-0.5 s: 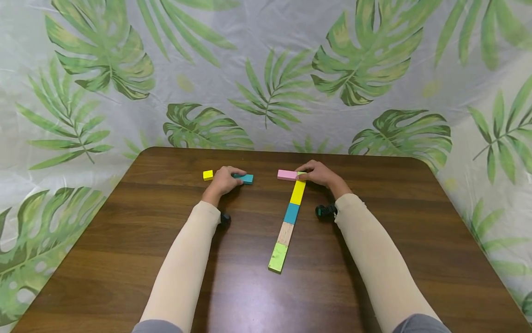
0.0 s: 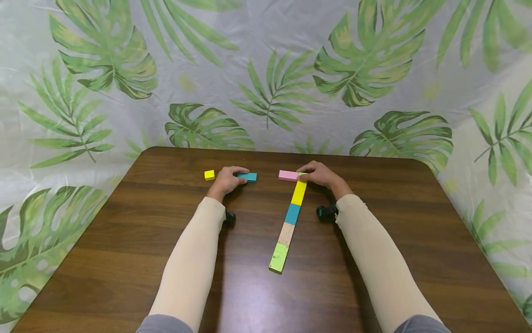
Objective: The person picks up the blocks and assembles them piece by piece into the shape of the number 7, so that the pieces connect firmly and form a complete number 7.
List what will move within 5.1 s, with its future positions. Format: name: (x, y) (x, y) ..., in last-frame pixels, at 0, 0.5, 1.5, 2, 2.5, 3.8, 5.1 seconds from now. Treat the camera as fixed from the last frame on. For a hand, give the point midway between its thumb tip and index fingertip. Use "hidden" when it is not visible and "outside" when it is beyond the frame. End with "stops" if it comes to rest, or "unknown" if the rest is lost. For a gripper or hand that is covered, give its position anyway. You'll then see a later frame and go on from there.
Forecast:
teal rectangular block: (248, 177) (249, 175) (266, 173) stops
left hand: (251, 175) (253, 174) (270, 170) (274, 171) (274, 172) (261, 151) (211, 174)

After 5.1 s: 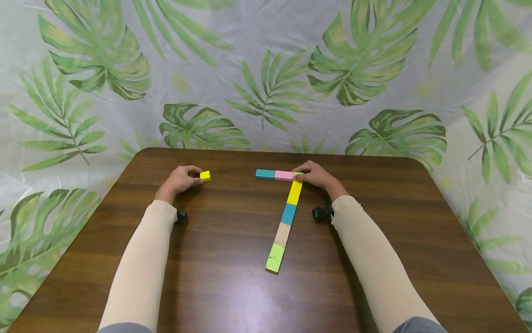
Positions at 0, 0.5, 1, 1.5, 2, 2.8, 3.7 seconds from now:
small yellow block: (205, 176) (206, 175) (207, 174) (217, 174) (225, 174) (245, 173) (251, 172)
left hand: (207, 175) (209, 173) (210, 172) (219, 172) (227, 171) (247, 170) (254, 170)

